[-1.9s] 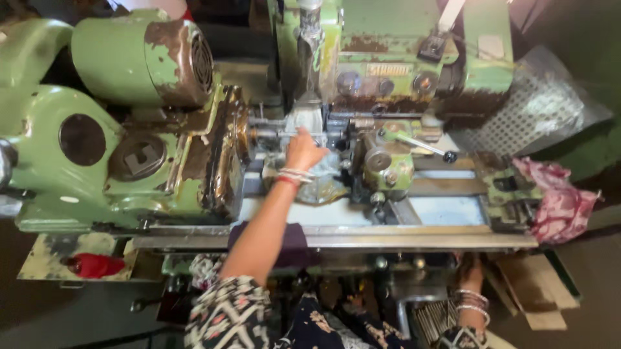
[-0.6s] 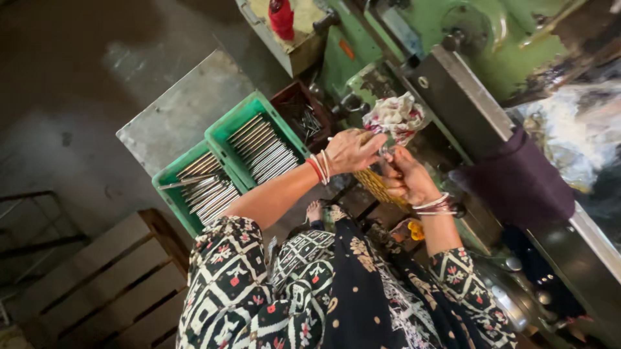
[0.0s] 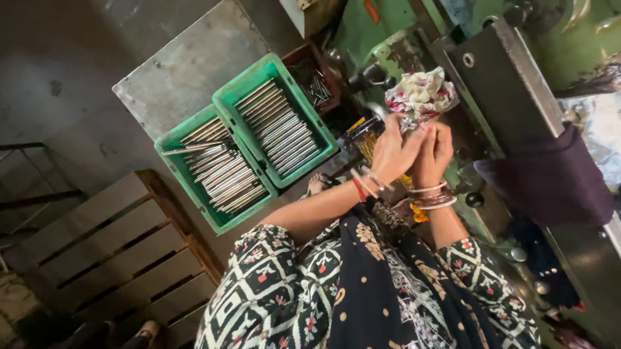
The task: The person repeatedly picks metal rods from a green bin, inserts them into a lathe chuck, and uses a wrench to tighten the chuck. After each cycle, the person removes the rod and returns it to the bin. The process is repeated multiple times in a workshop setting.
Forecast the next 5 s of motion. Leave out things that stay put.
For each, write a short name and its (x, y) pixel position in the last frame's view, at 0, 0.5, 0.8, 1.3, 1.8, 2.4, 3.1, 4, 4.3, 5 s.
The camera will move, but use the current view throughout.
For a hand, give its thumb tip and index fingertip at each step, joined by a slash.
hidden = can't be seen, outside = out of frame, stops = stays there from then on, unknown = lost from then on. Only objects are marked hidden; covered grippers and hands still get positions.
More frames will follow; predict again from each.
small metal wrench: (419, 126) (465, 166) (467, 166) (467, 179) (431, 134) (443, 133) (422, 163) hidden hidden hidden
metal clamp ring with pin: (408, 124) (464, 156) (467, 156) (470, 169) (426, 121) (435, 129) (431, 159) (439, 136) (454, 146) outside
steel rod: (396, 130) (310, 157) (300, 162) (300, 162) hidden hidden hidden hidden hidden hidden
steel rod: hidden hidden (202, 142) (210, 147) (410, 113) (434, 133) (402, 135) (456, 133) (475, 144) outside
left hand: (424, 126)/(404, 112) (301, 164)/(306, 161) (216, 137)/(214, 130) (203, 143)/(201, 139) (404, 124)/(413, 107) (450, 138)/(454, 120) (450, 166)/(428, 151) (466, 138)/(440, 137) (480, 148)/(455, 147) outside
right hand: (429, 133)/(422, 135) (471, 168)/(466, 172) (472, 168)/(464, 171) (475, 182)/(465, 184) (441, 135)/(433, 141) (453, 133)/(445, 133) (439, 165)/(425, 171) (619, 310)/(612, 303) outside outside

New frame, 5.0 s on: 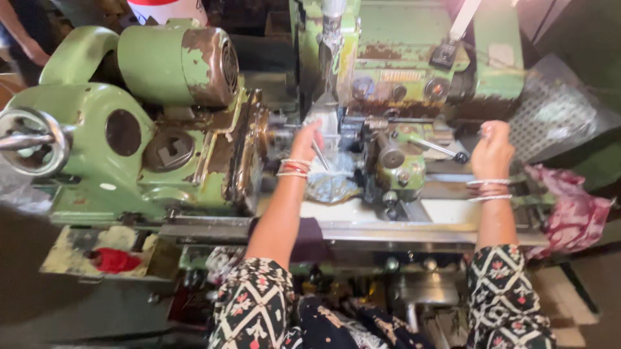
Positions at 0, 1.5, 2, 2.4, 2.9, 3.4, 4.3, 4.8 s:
metal clamp ring with pin: (310, 131) (308, 128) (309, 129) (311, 133) (300, 131) (299, 139) hidden hidden
steel rod: (319, 155) (331, 139) (328, 132) (331, 145) (322, 136) (317, 139) (313, 129) (313, 129)
left hand: (322, 112)/(320, 122) (309, 117)/(311, 126) (308, 114)/(311, 124) (316, 123)/(319, 129) (304, 119)/(305, 125) (299, 125)/(304, 128) (308, 117)/(314, 122) (330, 146)/(310, 131)
right hand: (488, 129)/(485, 127) (454, 152)/(453, 147) (452, 146)/(451, 146) (453, 153)/(452, 149) (452, 165)/(452, 162) (459, 151)/(457, 150) (502, 187)/(500, 173) unknown

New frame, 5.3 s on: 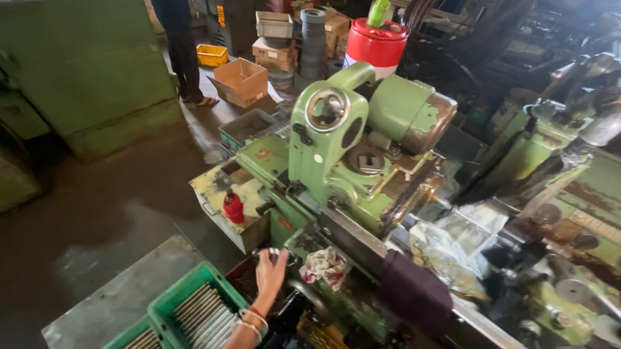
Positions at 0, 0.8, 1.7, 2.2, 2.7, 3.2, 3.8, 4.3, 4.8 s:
small metal wrench: hidden (302, 310) (307, 303) (315, 221) (343, 313) (359, 332) (363, 325) (359, 323) (327, 297)
metal clamp ring with pin: (274, 256) (293, 303) (294, 294) (312, 210) (340, 303) (358, 319) (361, 313) (357, 312) (323, 289)
steel rod: (271, 253) (283, 298) (287, 298) (238, 255) (172, 342) (218, 321) hidden hidden hidden
steel rod: hidden hidden hidden hidden hidden hidden outside (210, 318) (269, 274)
left hand: (286, 249)/(275, 249) (296, 309)/(290, 295) (304, 292)/(301, 291) (207, 215)/(239, 219) (197, 320)/(199, 316) (214, 318)/(225, 301) outside (140, 333)/(136, 324) (265, 274)/(271, 268)

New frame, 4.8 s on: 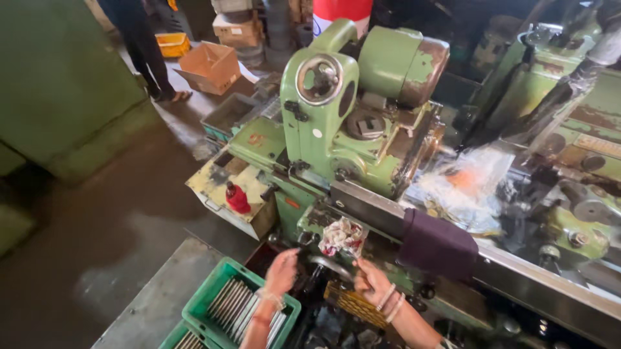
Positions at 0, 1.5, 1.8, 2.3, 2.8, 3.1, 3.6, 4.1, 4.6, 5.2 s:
small metal wrench: (355, 262) (351, 276) hidden hidden hidden hidden hidden hidden hidden hidden
metal clamp ring with pin: (349, 255) (344, 265) (371, 279) (456, 228) (495, 161) (487, 157) (485, 156) (486, 155) (480, 153) (471, 157)
steel rod: hidden (489, 170) (489, 170) (489, 170) (489, 170) (498, 176) (498, 187) (498, 188) hidden hidden
steel rod: (294, 252) (304, 257) (328, 255) (432, 218) (509, 191) (503, 187) (502, 171) (503, 171) (497, 171) (494, 172)
left hand: (290, 253)/(295, 247) (353, 264)/(340, 265) (378, 282)/(364, 280) (469, 227)/(439, 226) (492, 159)/(489, 165) (485, 153)/(481, 160) (484, 152)/(479, 160) (485, 152)/(478, 158) (478, 146)/(476, 153) (466, 151)/(472, 161)
right hand: (360, 257)/(356, 264) (353, 270)/(360, 291) (375, 278)/(379, 300) (545, 286)/(539, 291) outside outside outside outside outside outside

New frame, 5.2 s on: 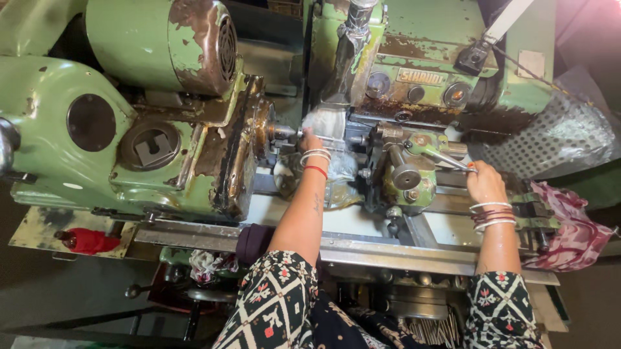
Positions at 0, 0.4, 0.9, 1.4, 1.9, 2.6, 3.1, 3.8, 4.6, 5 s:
small metal wrench: hidden hidden hidden hidden hidden (196, 328) (198, 321) (199, 318) (215, 299) (274, 265)
metal clamp ring with pin: hidden hidden hidden (276, 173) (186, 298) outside (160, 347) (166, 337) (172, 329) (247, 274)
steel rod: hidden hidden hidden (285, 165) (222, 238) outside outside (133, 348) (184, 333) outside
left hand: (301, 120)/(313, 128) (302, 118)/(307, 123) (323, 128)/(321, 130) (284, 176)/(273, 161) (204, 288)/(184, 279) (185, 341)/(169, 327) (185, 333)/(170, 316) (189, 329)/(176, 308) (199, 321)/(189, 314) outside
right hand: (472, 168)/(470, 168) (460, 187)/(463, 181) (595, 275)/(591, 269) (464, 290)/(463, 291) (267, 293)/(269, 293) (198, 317)/(200, 327) (206, 315)/(209, 323) (203, 311)/(204, 319) (222, 293)/(222, 294) (276, 265)/(277, 270)

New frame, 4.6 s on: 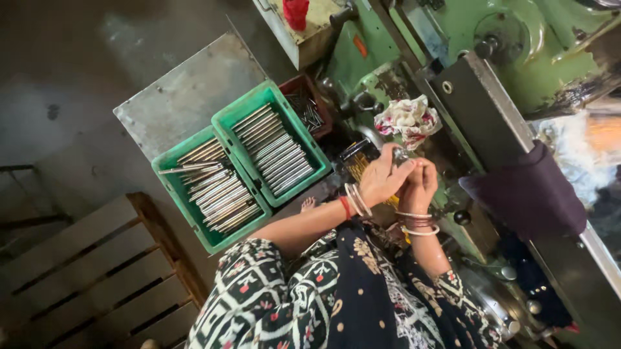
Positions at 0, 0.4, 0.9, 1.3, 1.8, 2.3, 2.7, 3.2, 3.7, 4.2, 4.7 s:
small metal wrench: (409, 161) (465, 184) (470, 181) (470, 191) (419, 149) (432, 161) (443, 171) hidden hidden hidden hidden
metal clamp ring with pin: (400, 155) (466, 174) (474, 172) (472, 182) (416, 140) (439, 151) (442, 169) (442, 235) outside outside outside
steel rod: (392, 165) (293, 162) (293, 177) (293, 177) hidden hidden hidden hidden hidden hidden hidden
steel rod: hidden hidden (208, 163) (187, 170) (390, 125) (412, 168) (436, 161) (440, 184) (549, 175) outside outside
left hand: (412, 169)/(400, 154) (301, 170)/(305, 165) (218, 163)/(218, 158) (181, 145)/(182, 139) (384, 129)/(388, 125) (436, 160)/(447, 149) (450, 181)/(459, 167) (458, 237)/(452, 226) outside outside outside
right hand: (421, 163)/(417, 164) (469, 186)/(460, 189) (479, 186)/(469, 188) (480, 194)/(469, 197) (429, 146)/(421, 151) (440, 164)/(430, 170) (452, 177)/(441, 181) (423, 226)/(421, 241) outside outside outside

